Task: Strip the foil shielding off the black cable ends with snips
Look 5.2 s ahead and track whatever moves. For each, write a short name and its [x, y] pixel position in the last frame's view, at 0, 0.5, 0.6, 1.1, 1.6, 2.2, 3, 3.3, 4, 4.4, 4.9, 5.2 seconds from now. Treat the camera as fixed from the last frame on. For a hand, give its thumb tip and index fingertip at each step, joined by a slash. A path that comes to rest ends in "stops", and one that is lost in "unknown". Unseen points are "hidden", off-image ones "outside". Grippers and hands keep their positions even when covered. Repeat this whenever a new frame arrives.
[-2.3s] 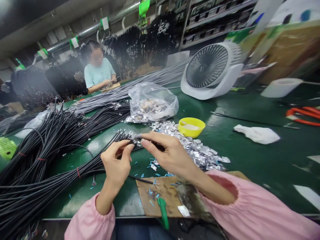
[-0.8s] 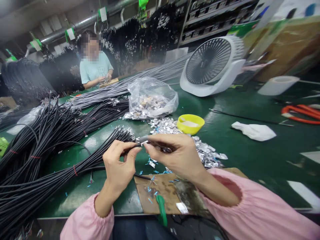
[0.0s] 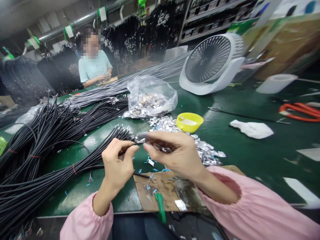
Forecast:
dark metal snips: [161, 146] [161, 154] [162, 149] [158, 145] [151, 136] [163, 131] [163, 142] [162, 146] [163, 142] [160, 138] [161, 149] [163, 150]
black cable: [128, 147] [135, 146] [137, 146] [134, 154] [127, 151] [126, 143] [131, 142] [134, 145] [130, 152] [131, 153] [126, 148] [128, 149]
left hand: [134, 145]/[136, 148] [140, 149]/[142, 154] [141, 150]/[142, 155] [142, 154]/[142, 160] [135, 149]/[132, 154] [131, 140]/[132, 139] [129, 142]/[135, 140] [133, 146]/[137, 140] [142, 151]/[141, 153] [133, 149]/[135, 153] [125, 146]/[130, 150] [125, 146]/[131, 151]
right hand: [146, 144]/[138, 143] [154, 151]/[152, 156] [158, 151]/[155, 158] [157, 154]/[159, 161] [140, 152]/[140, 153] [147, 126]/[155, 138] [145, 134]/[142, 138] [144, 140]/[141, 143] [144, 144]/[146, 150] [137, 146]/[148, 154] [141, 142]/[134, 146] [142, 142]/[134, 149]

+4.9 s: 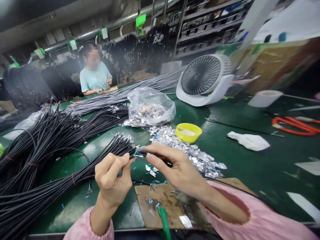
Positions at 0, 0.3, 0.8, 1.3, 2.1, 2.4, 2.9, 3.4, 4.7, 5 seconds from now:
dark metal snips: [164, 160] [166, 162] [168, 160] [170, 156] [168, 149] [168, 158] [170, 152] [165, 149] [169, 160] [170, 155]
black cable: [129, 158] [130, 159] [129, 159] [128, 161] [132, 162] [135, 161] [135, 158] [127, 156] [133, 153] [134, 157]
left hand: [127, 156]/[133, 161] [128, 156]/[134, 161] [132, 157]/[134, 158] [135, 157]/[139, 168] [142, 159]/[142, 172] [145, 161]/[144, 169] [144, 158]/[140, 166] [136, 155]/[133, 158] [129, 156]/[136, 162] [136, 157]/[137, 159]
right hand: [144, 153]/[136, 156] [145, 153]/[136, 159] [146, 151]/[138, 156] [146, 149]/[145, 155] [155, 139]/[157, 150] [153, 145]/[158, 160] [148, 147]/[149, 152] [148, 146]/[143, 145] [147, 150]/[140, 155] [148, 151]/[149, 159]

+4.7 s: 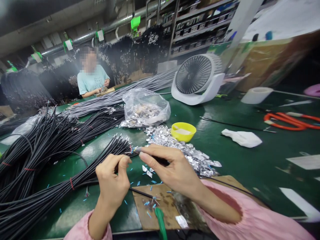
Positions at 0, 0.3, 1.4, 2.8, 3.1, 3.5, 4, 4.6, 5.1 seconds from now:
dark metal snips: [161, 161] [162, 156] [177, 149] [149, 160] [161, 148] [163, 159] [160, 157] [155, 143] [157, 147]
black cable: [127, 155] [128, 159] [123, 160] [129, 163] [123, 161] [127, 158] [128, 162] [129, 161] [128, 158]
left hand: [124, 158]/[131, 164] [130, 159]/[132, 161] [131, 161]/[131, 166] [131, 159]/[135, 164] [126, 156]/[131, 168] [128, 157]/[132, 165] [132, 160]/[133, 165] [133, 160]/[134, 164] [129, 158]/[134, 166]
right hand: [140, 152]/[133, 157] [141, 153]/[142, 160] [156, 146]/[153, 153] [154, 155]/[141, 156] [151, 143]/[148, 150] [143, 150]/[142, 156] [144, 152]/[146, 160] [144, 156]/[144, 158] [142, 153]/[139, 155]

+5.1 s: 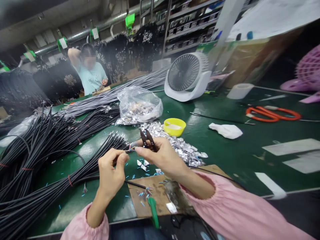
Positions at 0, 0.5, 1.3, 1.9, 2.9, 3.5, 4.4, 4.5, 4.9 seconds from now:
dark metal snips: [149, 141] [149, 157] [147, 143] [154, 144] [153, 148] [154, 145] [150, 148] [152, 148] [163, 128]
right hand: [134, 147]/[133, 149] [137, 149]/[134, 153] [131, 151]/[133, 156] [136, 148]/[136, 152] [135, 150]/[133, 152] [132, 152]/[130, 143] [135, 149]/[129, 135] [134, 150]/[129, 137] [145, 129]/[136, 127]

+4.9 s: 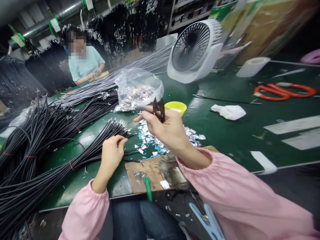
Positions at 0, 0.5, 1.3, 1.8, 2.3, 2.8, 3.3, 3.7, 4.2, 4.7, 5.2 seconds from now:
dark metal snips: [159, 111] [139, 118] [146, 123] [147, 129] [154, 127] [151, 131] [144, 129] [145, 136] [146, 135] [148, 138] [153, 138]
black cable: hidden [112, 140] [120, 132] [121, 135] [120, 136] [121, 136] [117, 136] [116, 136] [116, 137] [120, 141] [124, 137]
left hand: [122, 137]/[125, 141] [110, 140]/[110, 140] [120, 132]/[124, 134] [124, 136]/[126, 134] [121, 136]/[124, 135] [123, 136]/[125, 135] [119, 136]/[120, 135] [116, 137]/[117, 138] [117, 135]/[123, 142] [126, 139]/[130, 150] [126, 137]/[130, 145]
right hand: [140, 113]/[132, 112] [134, 118]/[129, 121] [130, 125]/[128, 128] [132, 129]/[131, 135] [130, 128]/[133, 135] [133, 129]/[133, 134] [131, 129]/[127, 124] [129, 132]/[123, 135] [129, 131]/[126, 132] [135, 133]/[125, 134] [137, 134]/[129, 130]

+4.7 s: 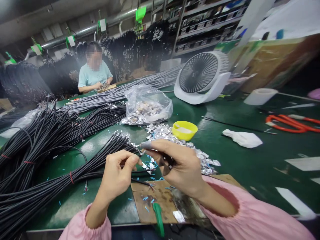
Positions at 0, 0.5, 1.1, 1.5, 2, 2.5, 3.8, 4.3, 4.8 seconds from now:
dark metal snips: [165, 158] [169, 159] [164, 153] [154, 152] [160, 152] [164, 144] [163, 159] [164, 158] [168, 157]
left hand: [137, 155]/[140, 168] [136, 153]/[140, 162] [133, 152]/[138, 158] [132, 149]/[136, 163] [136, 149]/[133, 167] [140, 158]/[138, 162] [128, 155]/[134, 150] [128, 154]/[132, 156] [131, 153]/[134, 167]
right hand: [149, 150]/[138, 150] [150, 152]/[142, 146] [145, 148]/[140, 151] [139, 156]/[139, 145] [141, 150]/[140, 148] [143, 151]/[144, 155] [142, 151]/[132, 153] [144, 150]/[134, 152] [143, 150]/[142, 155]

